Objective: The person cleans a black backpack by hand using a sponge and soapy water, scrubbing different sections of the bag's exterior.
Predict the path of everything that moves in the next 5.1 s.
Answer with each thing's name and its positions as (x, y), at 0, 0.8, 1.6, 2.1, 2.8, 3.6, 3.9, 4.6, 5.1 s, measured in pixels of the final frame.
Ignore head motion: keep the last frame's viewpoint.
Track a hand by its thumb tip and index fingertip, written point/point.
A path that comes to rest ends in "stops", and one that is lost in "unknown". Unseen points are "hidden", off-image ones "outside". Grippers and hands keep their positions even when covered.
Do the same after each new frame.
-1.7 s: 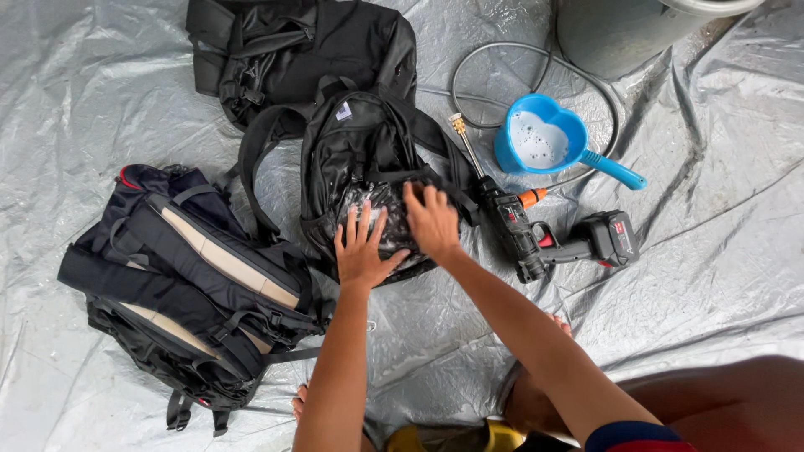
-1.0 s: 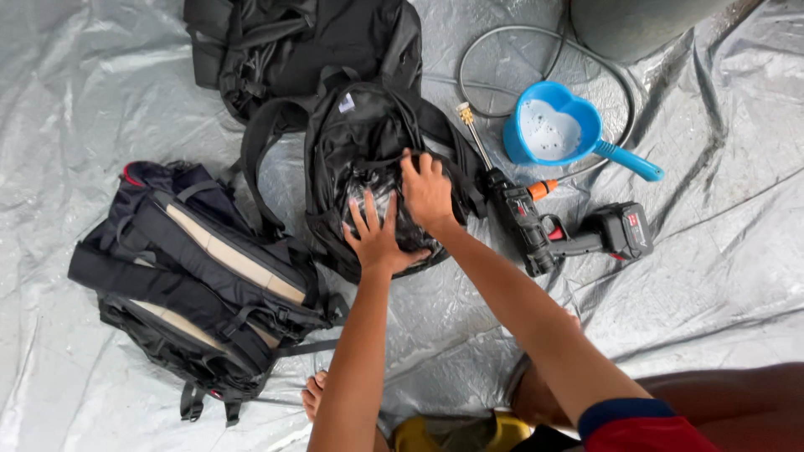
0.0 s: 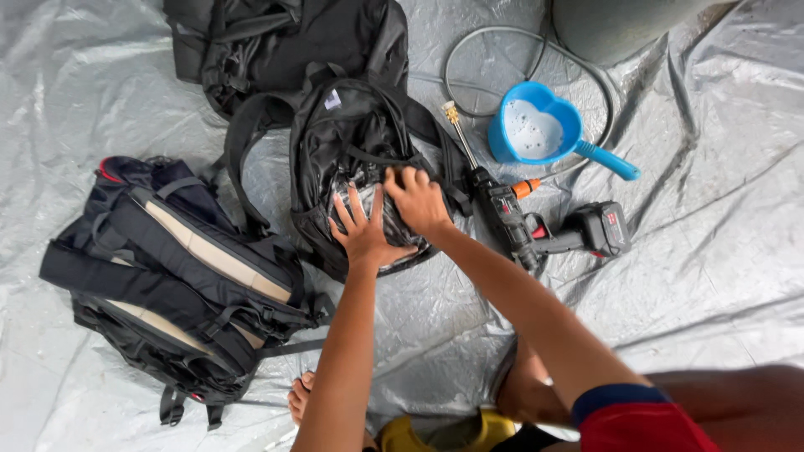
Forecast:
small black backpack with white label: (364, 176) (367, 178) (366, 177) (368, 178) (368, 178) (369, 187) (373, 207) (383, 210) (384, 209)
small brown scrubbing sponge: (407, 175) (428, 167) (434, 203) (437, 157) (419, 183) (415, 207) (421, 229) (414, 181) (417, 179)
left hand: (414, 248)/(377, 187) (415, 249)/(377, 186) (405, 248)/(376, 182) (413, 248)/(377, 184) (408, 252)/(379, 184) (412, 267)/(383, 197) (427, 290)/(394, 224) (382, 183)/(370, 177) (373, 191)/(370, 195)
right hand: (396, 187)/(390, 170) (415, 179)/(416, 159) (420, 216)/(422, 194) (422, 170)/(430, 147) (406, 195)/(405, 175) (401, 219)/(400, 197) (411, 245)/(410, 219) (407, 189)/(406, 163) (407, 188)/(405, 163)

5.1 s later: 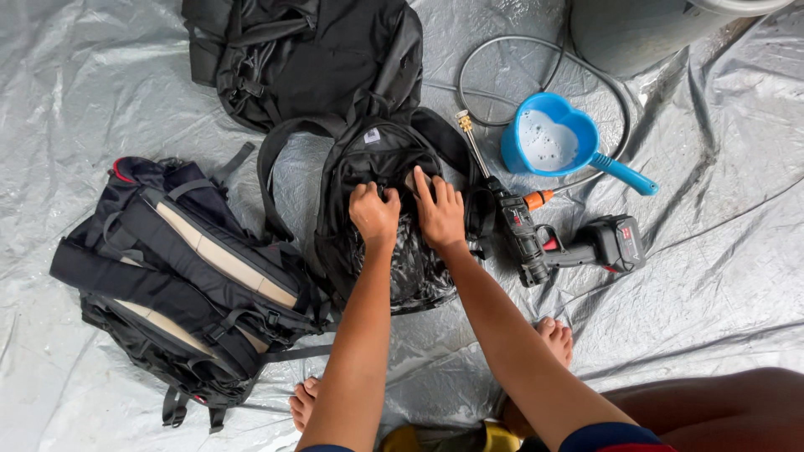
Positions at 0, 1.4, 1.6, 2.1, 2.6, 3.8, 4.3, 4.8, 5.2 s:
small black backpack with white label: (392, 213) (391, 216) (391, 215) (393, 213) (392, 214) (408, 211) (391, 202) (383, 211) (389, 214)
small brown scrubbing sponge: (427, 185) (422, 185) (421, 184) (405, 172) (383, 181) (530, 125) (390, 177) (359, 161) (367, 181)
left hand: (382, 194)/(379, 198) (380, 168)/(370, 151) (392, 197)/(380, 152) (413, 249)/(403, 222) (413, 251)/(406, 225) (505, 199)/(537, 155) (406, 247)/(377, 212) (401, 260)/(370, 216) (407, 262)/(364, 214)
right hand: (416, 194)/(416, 168) (417, 194)/(414, 168) (417, 194)/(412, 167) (400, 188)/(385, 159) (379, 197)/(359, 168) (539, 140)/(541, 117) (396, 193)/(392, 164) (364, 179)/(360, 153) (367, 193)/(347, 182)

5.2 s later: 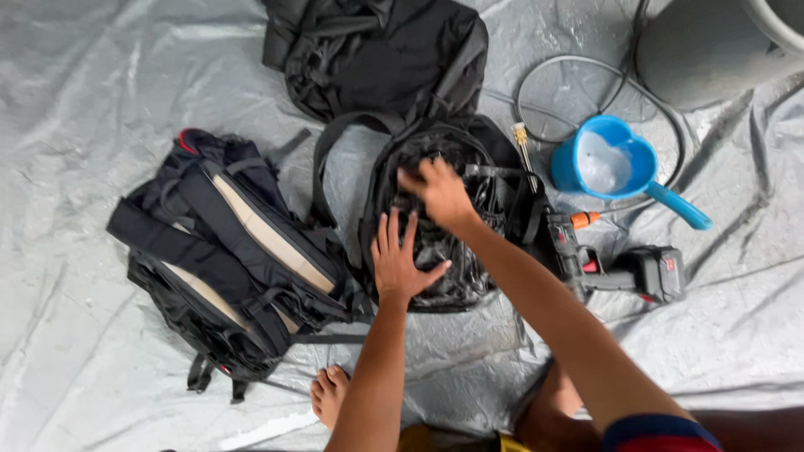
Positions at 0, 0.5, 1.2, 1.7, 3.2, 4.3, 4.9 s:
small brown scrubbing sponge: (418, 180) (418, 170) (410, 171) (407, 171) (450, 158) (432, 170) (435, 189)
left hand: (448, 264)/(413, 212) (450, 262)/(394, 209) (450, 262)/(394, 208) (451, 259)/(397, 205) (451, 258)/(399, 203) (450, 255)/(405, 204) (444, 257)/(405, 205)
right hand: (417, 192)/(399, 178) (420, 180)/(399, 171) (406, 191)/(392, 175) (403, 182)/(390, 169) (455, 179)/(441, 155) (432, 189)/(425, 165) (436, 204)/(416, 187)

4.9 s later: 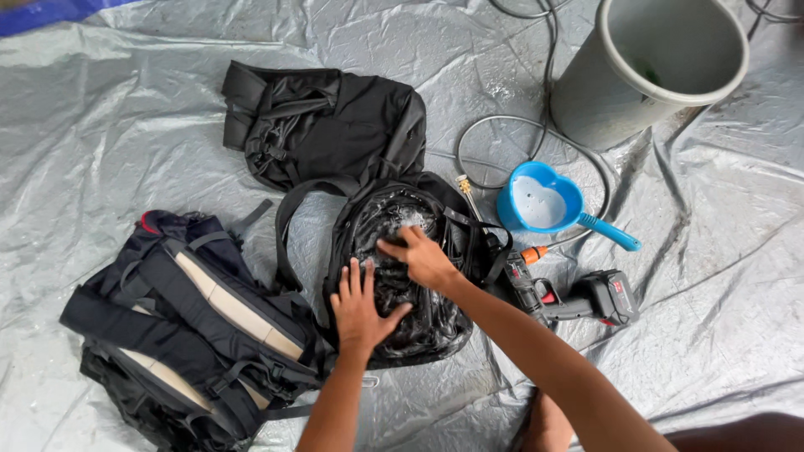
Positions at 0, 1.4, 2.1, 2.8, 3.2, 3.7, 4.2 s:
small brown scrubbing sponge: (397, 244) (394, 245) (433, 214) (379, 258) (399, 232) (364, 255) (402, 266)
right hand: (400, 258)/(379, 244) (394, 263)/(375, 246) (425, 222)/(411, 206) (374, 270)/(369, 260) (404, 241)/(392, 226) (369, 265)/(354, 260) (404, 280)/(387, 270)

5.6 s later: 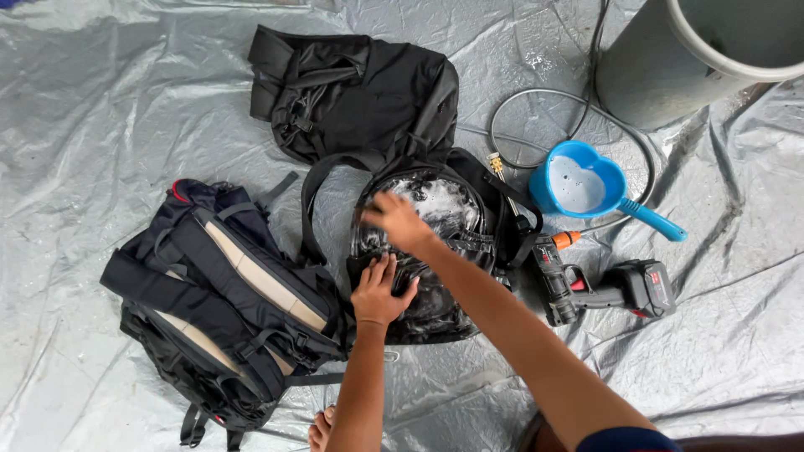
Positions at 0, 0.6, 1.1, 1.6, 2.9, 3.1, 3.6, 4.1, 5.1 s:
small brown scrubbing sponge: (378, 208) (375, 191) (375, 200) (372, 250) (374, 214) (371, 267) (370, 265) (415, 214) (391, 189)
left hand: (416, 279)/(393, 258) (416, 277)/(393, 254) (416, 280)/(394, 253) (428, 319)/(400, 284) (423, 304)/(402, 272) (421, 305)/(402, 281) (422, 305)/(402, 283) (403, 277)/(398, 259) (371, 232)/(367, 234)
right hand: (378, 227)/(365, 218) (378, 204)/(368, 194) (377, 217)/(369, 203) (377, 263)/(368, 251) (377, 227)/(361, 217) (381, 276)/(356, 272) (378, 275)/(362, 270) (413, 224)/(403, 211) (381, 197)/(383, 197)

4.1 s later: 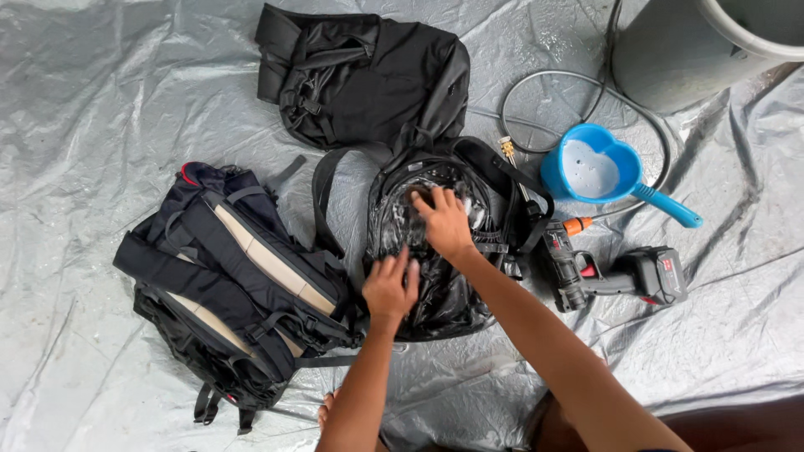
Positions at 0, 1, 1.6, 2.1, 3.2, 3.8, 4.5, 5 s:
small brown scrubbing sponge: (426, 200) (402, 174) (430, 186) (379, 240) (380, 192) (373, 195) (378, 246) (402, 173)
left hand: (415, 263)/(409, 245) (381, 218)/(377, 219) (415, 268)/(403, 251) (425, 285)/(400, 260) (417, 281)/(399, 259) (417, 281)/(400, 258) (419, 282)/(399, 266) (419, 278)/(401, 255)
right hand: (424, 210)/(414, 197) (393, 183)/(394, 182) (432, 209)/(425, 181) (381, 257)/(365, 240) (375, 203)/(368, 196) (368, 215)/(361, 215) (377, 251)/(359, 237) (396, 187)/(384, 168)

